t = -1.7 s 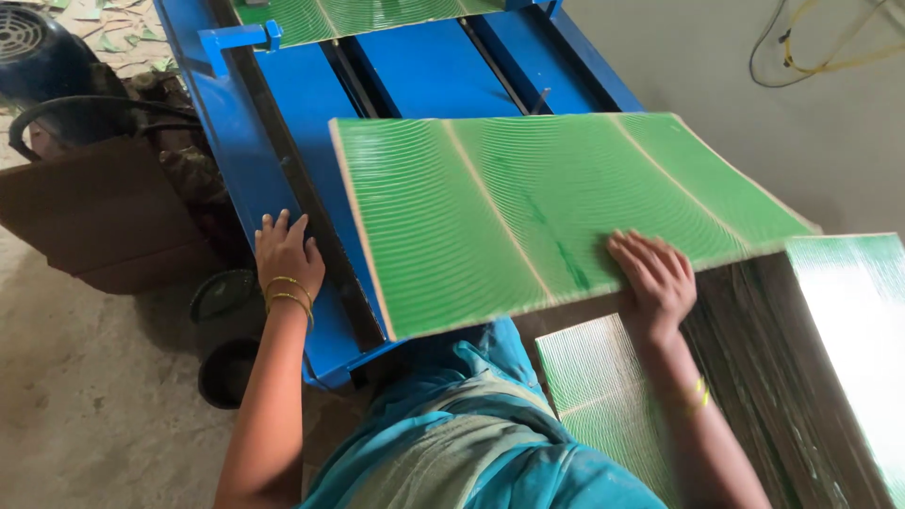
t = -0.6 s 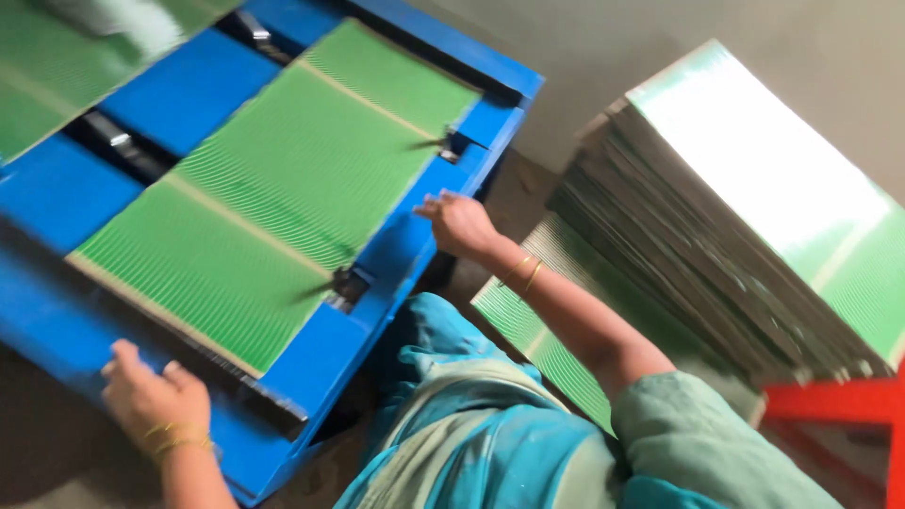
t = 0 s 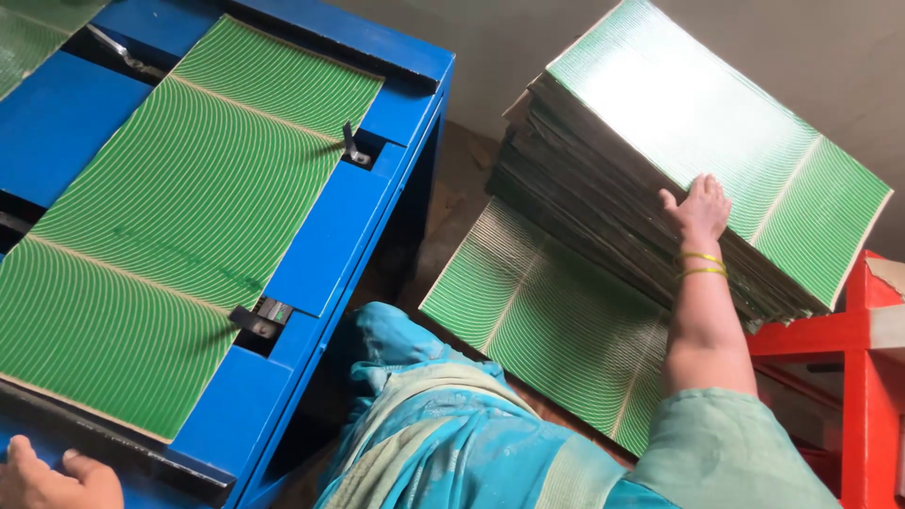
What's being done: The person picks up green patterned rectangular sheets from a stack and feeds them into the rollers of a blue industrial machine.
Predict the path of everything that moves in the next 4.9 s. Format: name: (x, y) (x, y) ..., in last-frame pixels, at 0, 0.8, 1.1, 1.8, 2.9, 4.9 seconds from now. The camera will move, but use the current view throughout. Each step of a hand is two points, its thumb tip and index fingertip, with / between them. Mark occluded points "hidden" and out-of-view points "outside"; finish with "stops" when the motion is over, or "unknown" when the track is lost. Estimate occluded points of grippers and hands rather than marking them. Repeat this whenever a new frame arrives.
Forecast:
green patterned sheet: (714, 148) (699, 189) (689, 198) (433, 177) (230, 397) outside
green patterned sheet: hidden (812, 170) (812, 170) (812, 170) (812, 170) (678, 171)
left hand: (71, 466)/(22, 456) (90, 455)/(63, 446) (91, 445)/(72, 435) (87, 435)/(62, 421) (86, 431)/(69, 418) (62, 443)/(26, 433)
right hand: (658, 194)/(702, 172) (638, 183)/(637, 183) (647, 185)/(646, 186) (597, 184)/(584, 172) (385, 352)/(340, 349) (626, 205)/(646, 201)

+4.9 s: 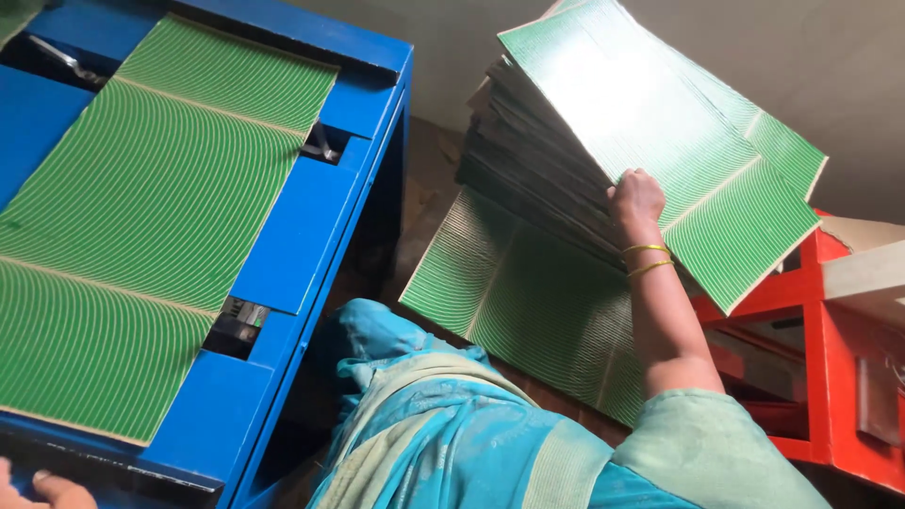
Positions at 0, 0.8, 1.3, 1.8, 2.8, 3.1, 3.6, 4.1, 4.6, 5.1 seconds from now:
green patterned sheet: (658, 153) (682, 164) (499, 37) (278, 362) (274, 342) (284, 344) (246, 330) (117, 217) (143, 246) (166, 226)
green patterned sheet: hidden hidden (611, 173) (611, 173) (611, 173) (611, 173) (611, 173) (611, 173) (611, 173) (688, 151)
left hand: (47, 468)/(7, 460) (84, 459)/(65, 444) (79, 451)/(24, 446) (74, 448)/(43, 440) (63, 455)/(37, 437) (57, 463)/(29, 447) (79, 465)/(32, 456) (69, 483)/(18, 475) (56, 484)/(2, 474) (66, 472)/(38, 459)
right hand: (608, 189)/(628, 185) (665, 195)/(663, 193) (643, 144)/(629, 127) (395, 351)/(363, 348) (383, 373)/(338, 371) (387, 358)/(343, 355) (386, 307)/(354, 287) (204, 171)/(173, 179) (282, 238)/(234, 230) (599, 175)/(597, 148)

